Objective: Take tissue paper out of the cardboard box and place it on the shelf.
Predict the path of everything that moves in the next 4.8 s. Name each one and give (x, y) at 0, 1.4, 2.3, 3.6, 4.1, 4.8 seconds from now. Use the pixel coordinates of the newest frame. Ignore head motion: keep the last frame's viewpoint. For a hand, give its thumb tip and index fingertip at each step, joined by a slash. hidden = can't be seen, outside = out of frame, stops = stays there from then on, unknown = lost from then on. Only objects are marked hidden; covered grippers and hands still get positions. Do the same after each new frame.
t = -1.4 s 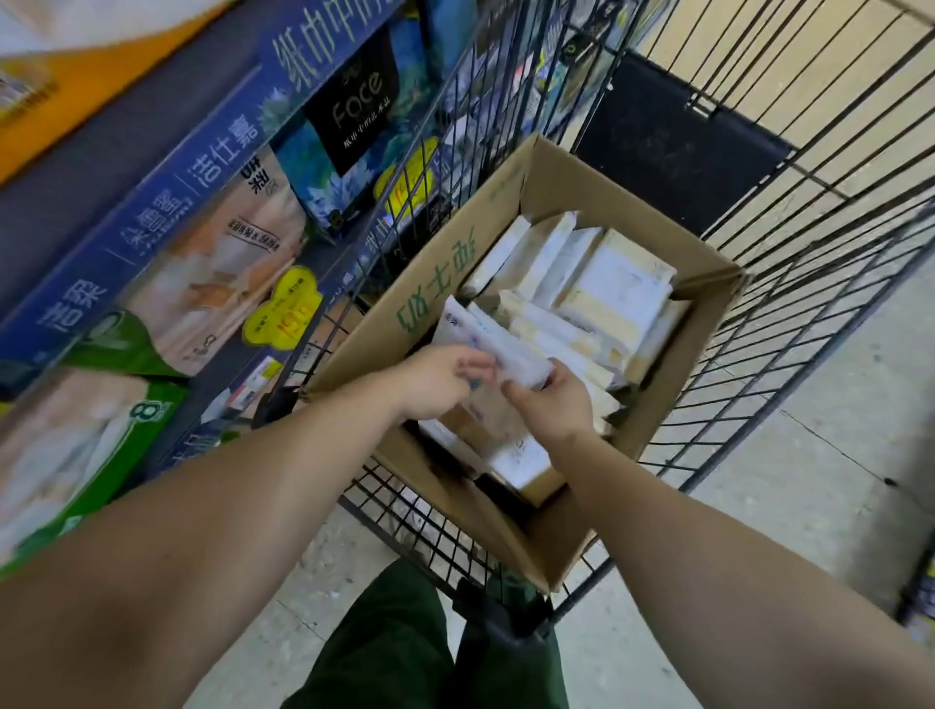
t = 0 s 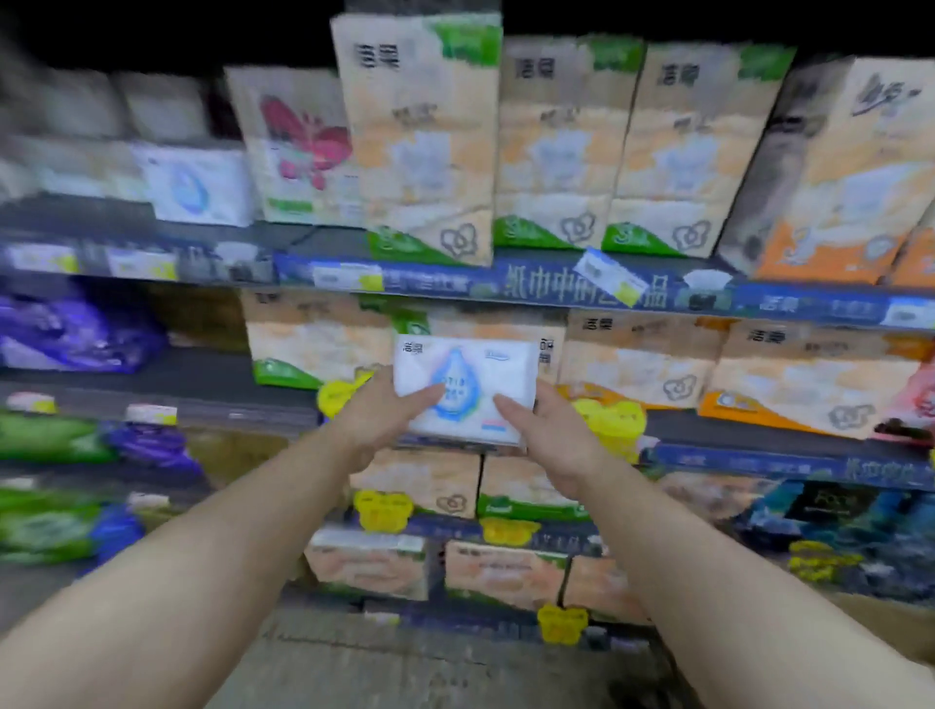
white tissue packs with blue droplet: (463, 389) (158, 177) (188, 195) hidden hidden hidden
left hand: (450, 391)/(447, 379) (115, 183)/(106, 164) (140, 219)/(160, 192) (708, 591)/(711, 507) outside outside/(823, 689)
right hand: (494, 397)/(495, 379) (181, 187)/(198, 174) (188, 230)/(224, 201) (769, 617)/(821, 583) outside outside

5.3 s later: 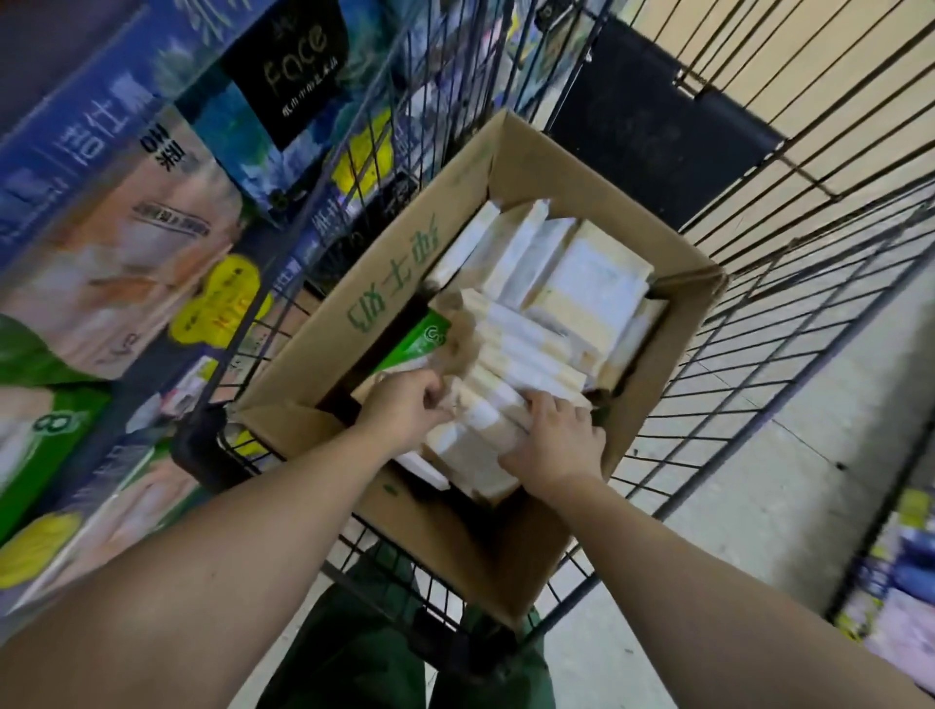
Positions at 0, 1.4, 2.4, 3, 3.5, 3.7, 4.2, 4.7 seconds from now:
beige and white Face tissue packs: (482, 420) (440, 280) hidden hidden hidden hidden hidden hidden
left hand: (452, 412)/(436, 406) (375, 218)/(400, 227) unknown
right hand: (507, 447)/(526, 390) (481, 342)/(508, 289) unknown

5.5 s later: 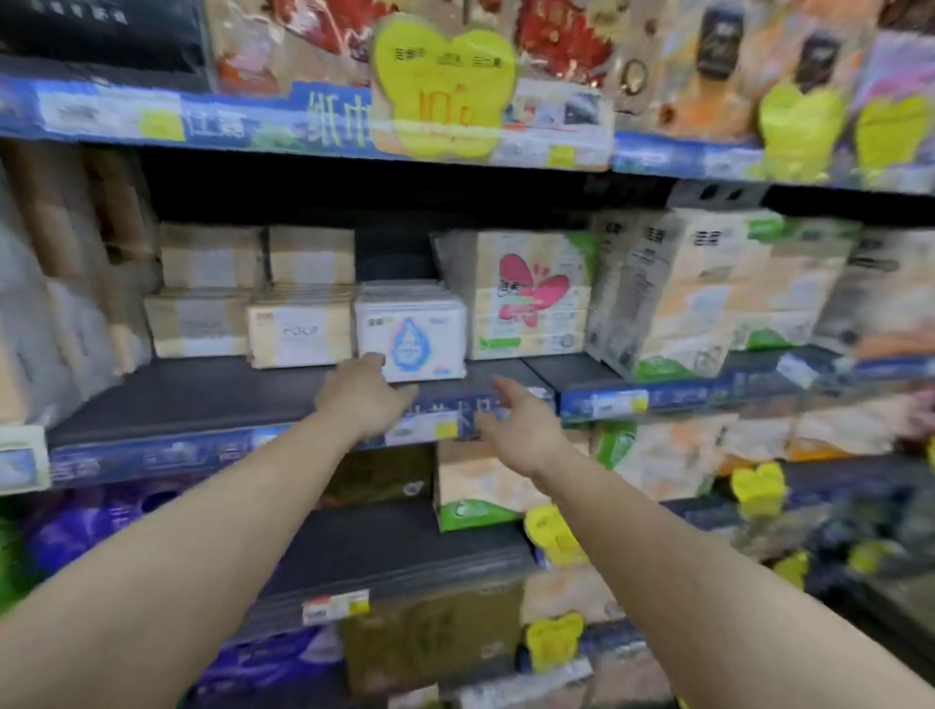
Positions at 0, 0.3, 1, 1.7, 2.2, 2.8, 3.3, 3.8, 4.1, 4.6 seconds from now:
beige and white Face tissue packs: hidden hidden outside outside outside outside outside outside outside (712, 595)
left hand: (418, 385)/(378, 359) (805, 515)/(753, 450) outside outside outside outside outside outside outside (731, 614)/(705, 629)
right hand: (477, 409)/(496, 374) (849, 517)/(858, 469) outside outside outside outside outside outside outside (786, 573)/(736, 537)

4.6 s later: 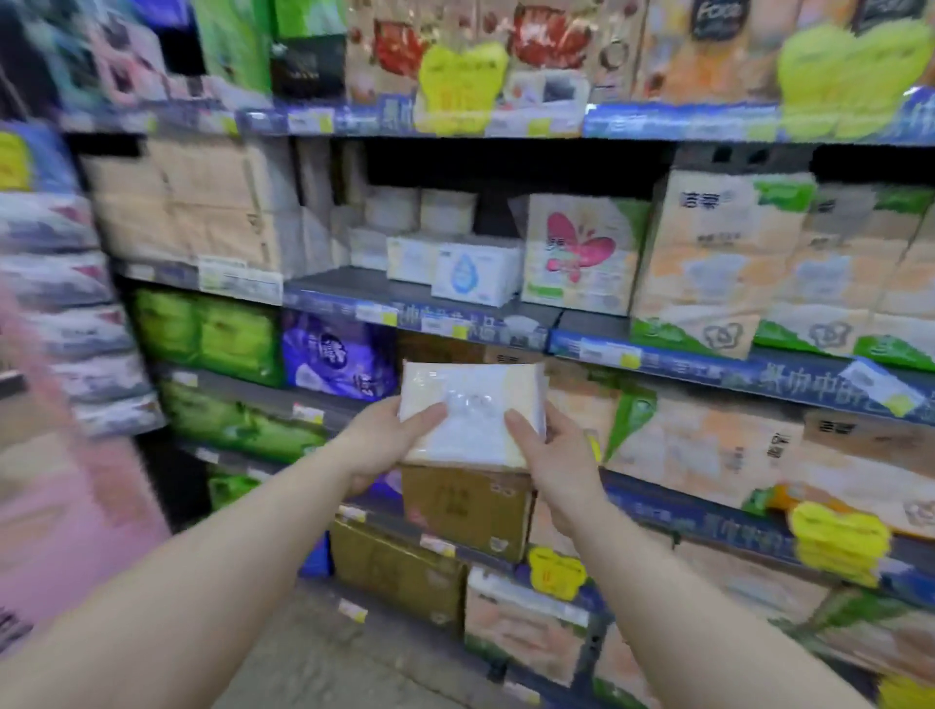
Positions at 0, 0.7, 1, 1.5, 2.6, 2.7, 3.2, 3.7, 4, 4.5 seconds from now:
beige and white Face tissue packs: (470, 415) (316, 319) (329, 269) (364, 273) (369, 270) (370, 270) (374, 267) stops
left hand: (446, 406)/(445, 420) (274, 295)/(279, 308) (297, 249)/(299, 248) (322, 263)/(334, 249) (330, 266)/(334, 256) (331, 265)/(336, 255) (344, 270)/(352, 251) (341, 266)/(349, 248) (354, 263)/(359, 251) (504, 369)/(526, 344)
right hand: (508, 411)/(513, 396) (332, 313)/(337, 293) (342, 260)/(361, 247) (368, 264)/(380, 252) (368, 259)/(373, 249) (368, 261)/(375, 252) (365, 266)/(375, 253) (397, 266)/(402, 252) (380, 265)/(387, 252) (524, 374)/(557, 353)

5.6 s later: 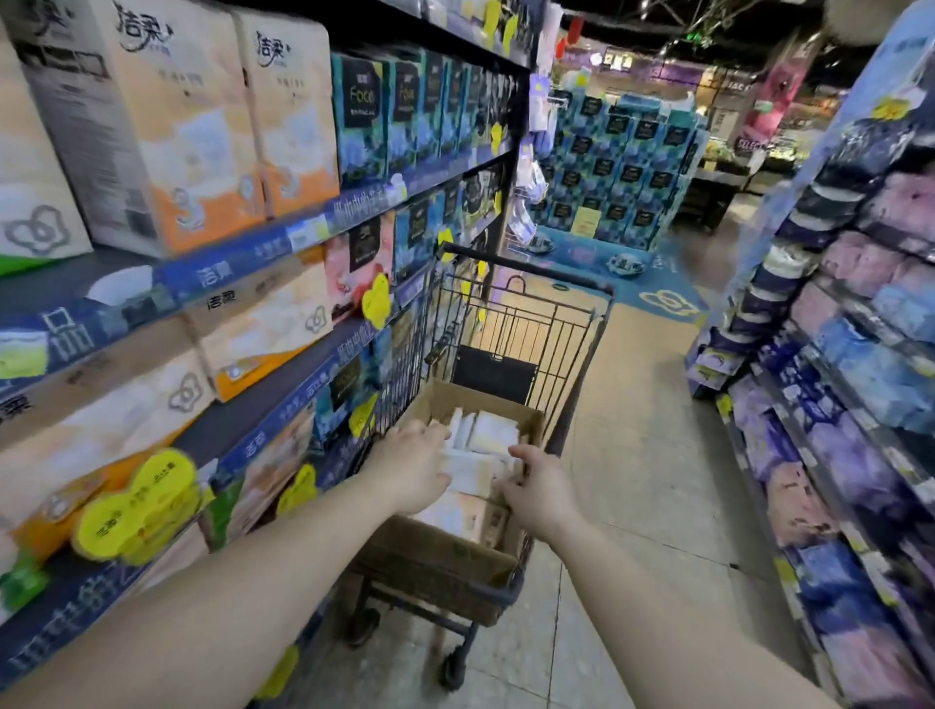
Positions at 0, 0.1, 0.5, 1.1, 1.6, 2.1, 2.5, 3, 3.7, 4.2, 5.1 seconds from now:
beige and white Face tissue packs: (470, 472) (470, 472) (470, 472) (469, 459) (470, 459) (484, 433) (484, 452) (440, 442) hidden hidden hidden
left hand: (454, 471)/(446, 430) (449, 458)/(445, 419) (462, 434)/(453, 408) (448, 449)/(445, 433) (456, 447)/(449, 447) (487, 436)/(480, 441) (475, 444)/(476, 447) (425, 440)/(430, 436) unknown
right hand: (493, 482)/(503, 445) (500, 471)/(508, 440) (519, 435)/(520, 415) (497, 458)/(489, 448) (489, 439)/(492, 439) (494, 416)/(496, 410) (490, 437)/(503, 443) (463, 422)/(460, 425) outside unknown

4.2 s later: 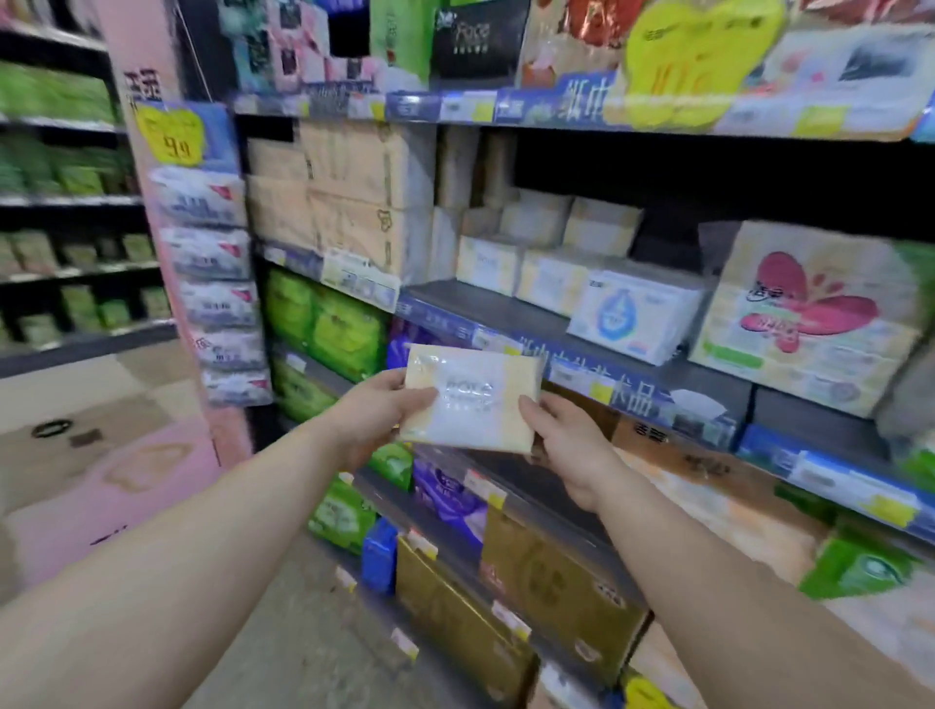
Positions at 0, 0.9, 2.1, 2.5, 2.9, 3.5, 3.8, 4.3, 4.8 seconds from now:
beige and white Face tissue packs: (469, 399) (483, 261) (467, 254) (460, 256) (460, 256) hidden hidden hidden hidden
left hand: (434, 394)/(445, 387) (459, 262)/(466, 246) (460, 266)/(463, 252) (468, 263)/(466, 255) (640, 365)/(645, 344) unknown
right hand: (519, 398)/(506, 404) (506, 268)/(522, 258) (489, 273)/(493, 273) (491, 277)/(516, 277) (665, 382)/(692, 380) unknown

